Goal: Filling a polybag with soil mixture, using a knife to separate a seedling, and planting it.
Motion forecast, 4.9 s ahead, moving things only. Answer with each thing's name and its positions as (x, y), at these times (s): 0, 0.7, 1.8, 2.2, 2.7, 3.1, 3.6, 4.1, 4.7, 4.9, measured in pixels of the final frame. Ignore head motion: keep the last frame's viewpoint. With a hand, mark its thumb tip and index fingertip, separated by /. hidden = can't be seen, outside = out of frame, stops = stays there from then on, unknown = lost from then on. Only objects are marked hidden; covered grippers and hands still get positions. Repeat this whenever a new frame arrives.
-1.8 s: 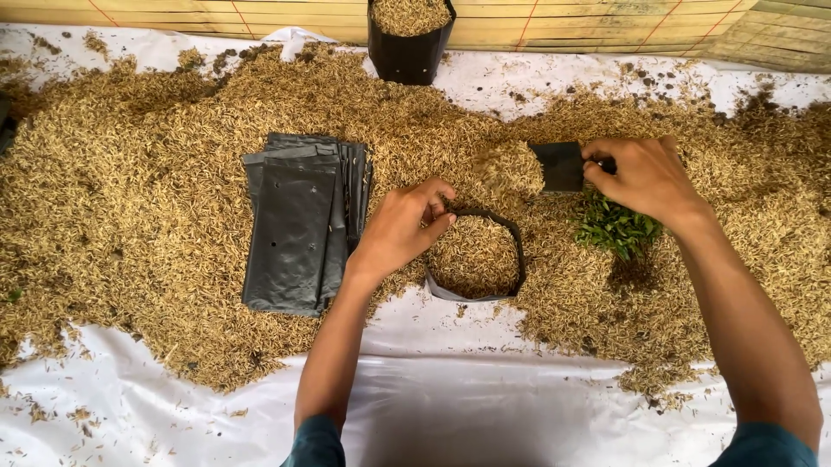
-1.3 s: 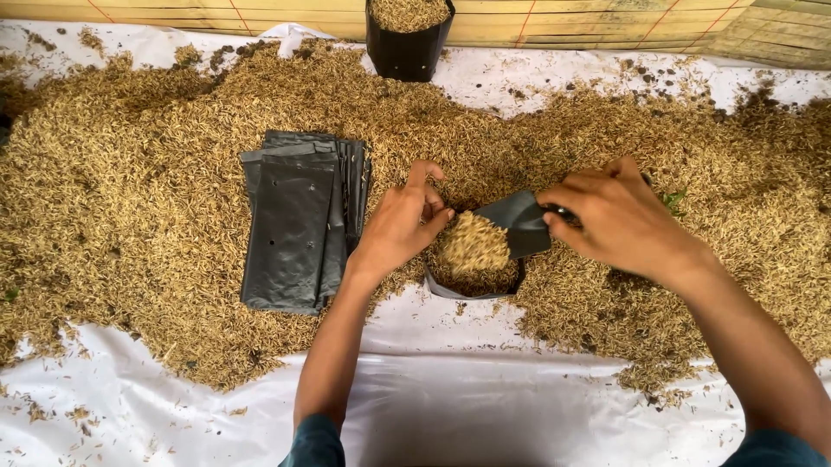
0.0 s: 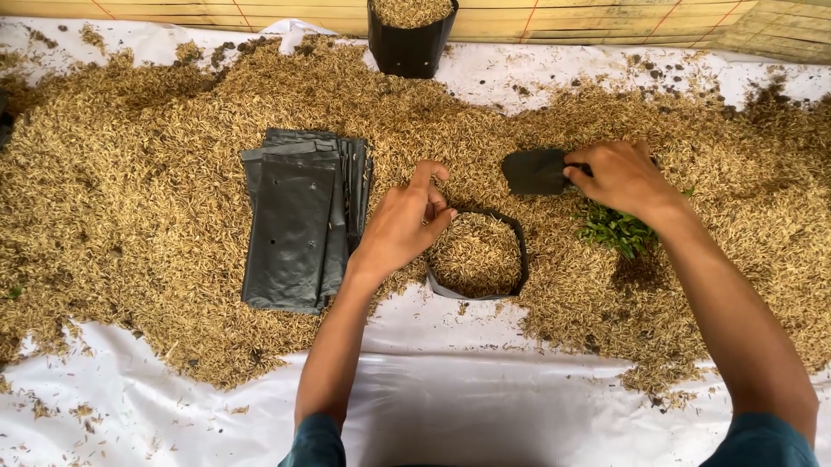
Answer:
dark garden trowel: (552, 170) (561, 184) (603, 189) (603, 203) (606, 205) (590, 211) (603, 211) (601, 203) (570, 213) (567, 213)
left hand: (442, 218)/(449, 176) (446, 216)/(452, 185) (441, 223)/(455, 197) stops
right hand: (571, 177)/(568, 164) (589, 190)/(572, 169) (582, 184)/(580, 176) (577, 204)/(576, 211) (576, 200)/(577, 193) (567, 210)/(566, 196) (581, 204)/(581, 193) (584, 204)/(589, 187) (548, 216)/(559, 195) (545, 216)/(553, 201)

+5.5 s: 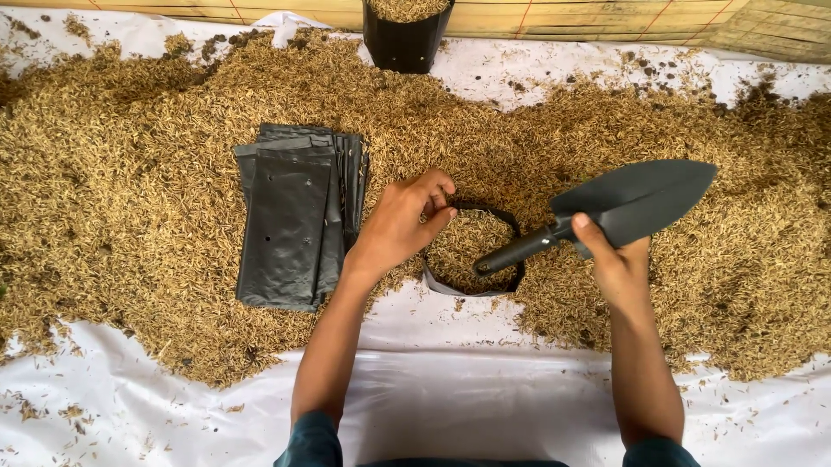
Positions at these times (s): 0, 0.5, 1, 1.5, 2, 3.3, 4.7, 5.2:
dark garden trowel: (600, 210) (633, 201) (672, 211) (537, 192) (533, 203) stops
leafy green seedling: hidden hidden hidden hidden hidden hidden (699, 174) (717, 167)
left hand: (441, 215)/(454, 194) (446, 216)/(455, 194) (448, 219)/(456, 207) (469, 258)/(477, 250) (466, 258)/(479, 250) (590, 288)/(618, 248) (590, 278)/(630, 234) (620, 269)/(642, 236)
right hand: (572, 207)/(574, 208) (602, 190)/(603, 189) (622, 206)/(658, 195) (537, 216)/(537, 192) (550, 250)/(528, 202) (652, 231)/(659, 197) (678, 218)/(703, 191) (687, 221)/(726, 182)

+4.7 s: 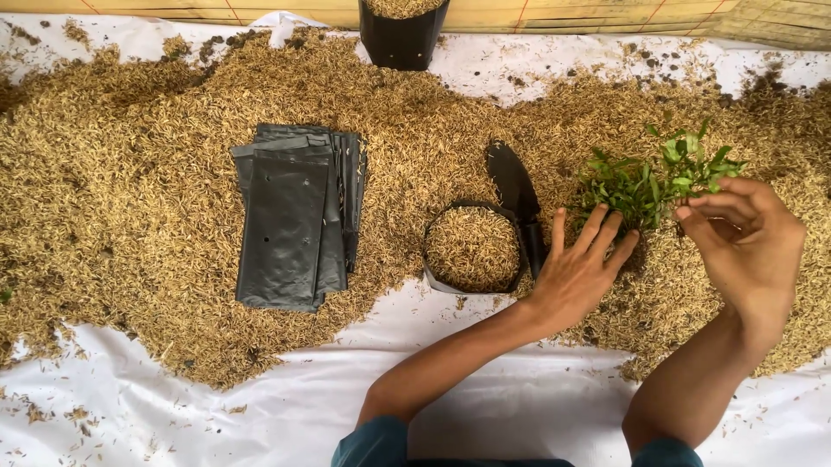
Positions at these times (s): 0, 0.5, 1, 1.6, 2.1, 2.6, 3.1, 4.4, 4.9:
leafy green seedling: (701, 169) (719, 161) (604, 184) (674, 172) (647, 192) (731, 153) (780, 183) (502, 202) (492, 202)
small green seedling: (680, 153) (693, 144) (575, 175) (507, 175) (547, 186) (582, 171) (668, 184) hidden hidden
left hand: (592, 276)/(632, 230) (622, 266)/(643, 233) (579, 227)/(580, 216) (558, 205)/(562, 200) (574, 219)/(576, 203) (573, 220)/(583, 207) (625, 229)/(649, 233) (501, 230)/(503, 223) (485, 241)/(495, 228)
right hand: (680, 214)/(705, 186) (689, 217)/(728, 177) (589, 234)/(607, 196) (629, 192)/(648, 184) (610, 199)/(628, 202) (688, 175)/(709, 175) (724, 195)/(755, 203) (510, 245)/(516, 232) (504, 242)/(510, 237)

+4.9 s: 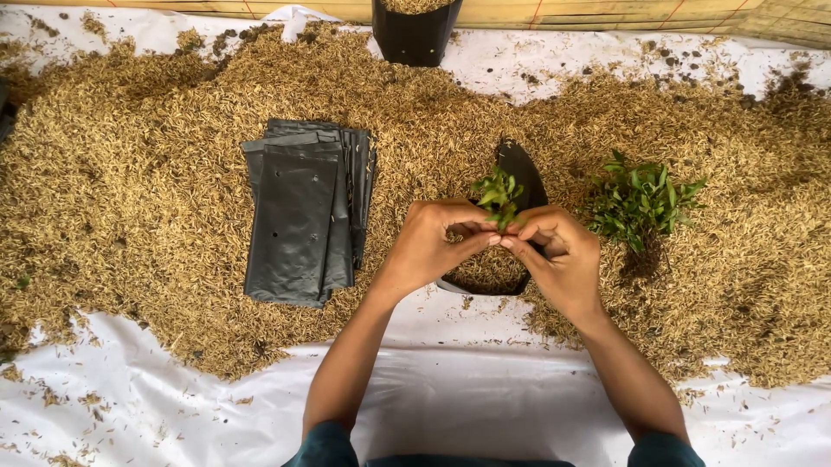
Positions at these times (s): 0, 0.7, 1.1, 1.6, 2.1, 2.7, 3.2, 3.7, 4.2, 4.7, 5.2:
leafy green seedling: (499, 198) (479, 210) (487, 214) (488, 216) (495, 226) (493, 224) (495, 222) (500, 228) (495, 227) (500, 230) (495, 218)
left hand: (490, 239)/(501, 226) (462, 237)/(468, 228) (466, 238)/(472, 229) (470, 240)/(472, 230) (469, 246)/(475, 240) (467, 245)/(472, 240) (465, 249)/(474, 233) (462, 250)/(469, 233) (467, 244)/(476, 229) (459, 245)/(466, 233) (466, 252)/(469, 241)
right hand: (510, 240)/(517, 235) (506, 264)/(493, 263) (504, 270)/(494, 265) (511, 267)/(497, 256) (520, 273)/(510, 257) (499, 256)/(496, 251) (506, 242)/(505, 237) (495, 259)/(501, 250) (489, 258)/(495, 241) (504, 244)/(501, 247) (495, 244)/(499, 238)

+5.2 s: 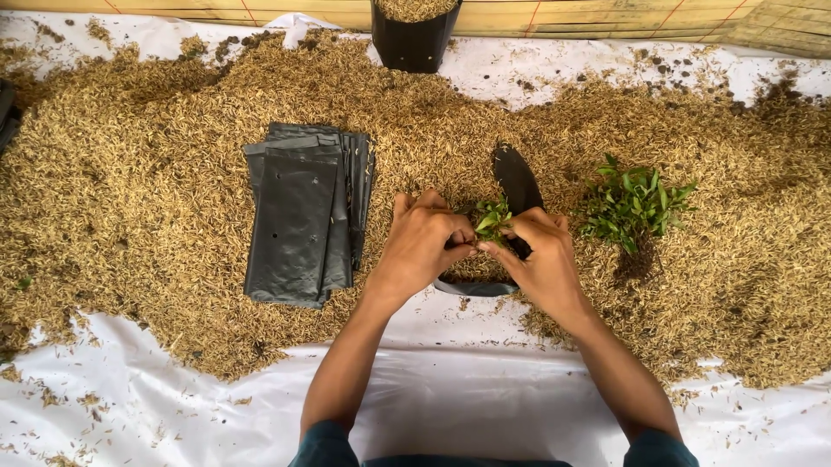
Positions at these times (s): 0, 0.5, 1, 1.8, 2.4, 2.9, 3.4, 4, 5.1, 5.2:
dark garden trowel: (522, 192) (522, 192) (522, 192) (522, 192) (522, 192) (522, 192) (522, 192) (558, 195) (561, 166) (560, 164)
left hand: (463, 253)/(467, 242) (465, 251)/(466, 244) (461, 251)/(467, 235) (462, 246)/(467, 237) (460, 234)/(468, 226) (473, 253)/(485, 232) (469, 244)/(473, 229) (469, 246)/(474, 230) (476, 251)/(474, 227) (477, 250)/(474, 227)
right hand: (492, 245)/(495, 240) (492, 253)/(495, 248) (500, 253)/(494, 248) (493, 251)/(490, 247) (512, 243)/(510, 236) (512, 252)/(503, 252) (552, 249)/(545, 232) (581, 232)/(580, 198) (587, 185)/(579, 165) (587, 182)/(578, 162)

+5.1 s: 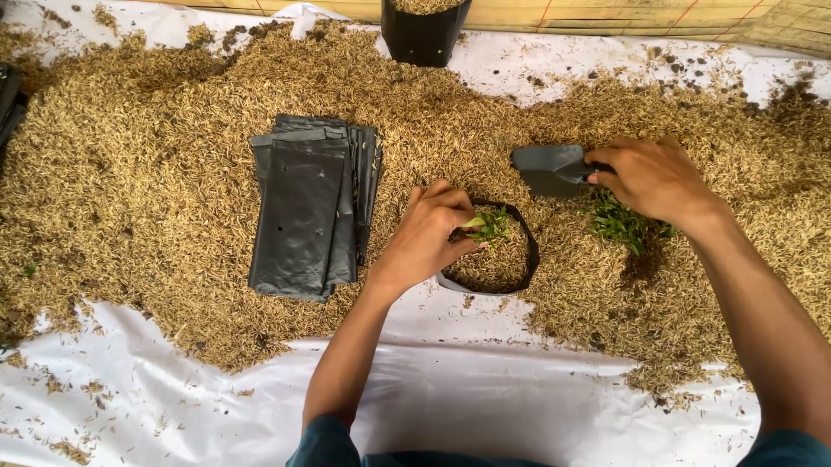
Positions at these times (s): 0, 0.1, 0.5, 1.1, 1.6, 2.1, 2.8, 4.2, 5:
dark garden trowel: (571, 169) (571, 166) (566, 154) (585, 156) (566, 200) (613, 116) (572, 140) (565, 249) (570, 148)
left hand: (481, 251)/(478, 227) (481, 250)/(479, 227) (481, 251)/(481, 227) (480, 251)/(481, 227) (478, 254)/(480, 229) (481, 254)/(480, 228) (483, 255)/(482, 230) (464, 270)/(468, 217) (459, 246)/(462, 214)
right hand: (594, 186)/(586, 165) (594, 183)/(585, 162) (585, 158)/(584, 151) (608, 156)/(606, 147) (570, 193)/(590, 171) (628, 118)/(643, 100) (588, 141)/(587, 124) (585, 249)/(618, 236) (585, 144)/(589, 129)

